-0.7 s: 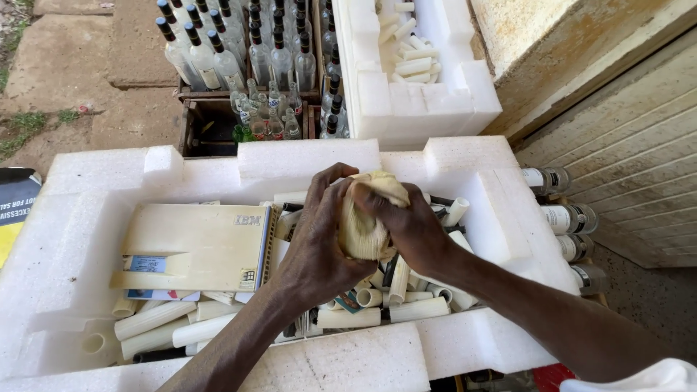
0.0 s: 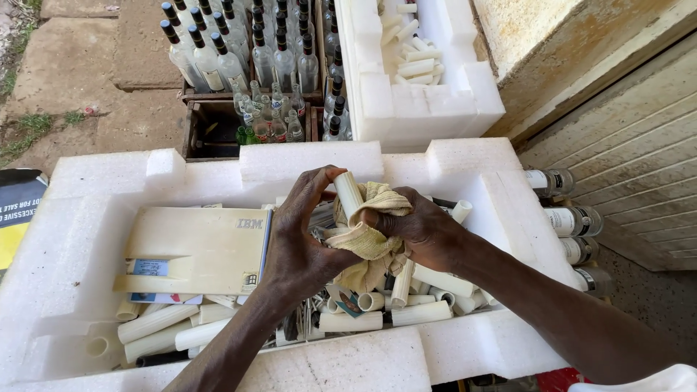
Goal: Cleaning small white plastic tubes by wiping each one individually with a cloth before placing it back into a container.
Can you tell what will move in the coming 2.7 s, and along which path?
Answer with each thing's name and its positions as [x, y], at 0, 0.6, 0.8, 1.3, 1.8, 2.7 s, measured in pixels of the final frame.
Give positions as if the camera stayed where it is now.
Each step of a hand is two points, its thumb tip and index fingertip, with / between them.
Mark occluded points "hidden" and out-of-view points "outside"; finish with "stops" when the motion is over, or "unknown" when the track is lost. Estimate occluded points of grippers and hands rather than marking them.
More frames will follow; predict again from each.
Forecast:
pale yellow cloth: [372, 237] [419, 194] [414, 198] [378, 225] [416, 136] [467, 74]
ribbed white plastic tube: [351, 199] [340, 186] [340, 185] [347, 189] hidden hidden
left hand: [379, 243]/[347, 168] [360, 228]/[319, 141] [361, 228]/[319, 140] [366, 225]/[331, 157] [364, 222]/[340, 172] [364, 243]/[370, 240]
right hand: [359, 216]/[366, 223] [447, 150]/[404, 190] [419, 171]/[420, 177] [375, 212]/[381, 170] [420, 94]/[420, 98] [489, 15]/[493, 13]

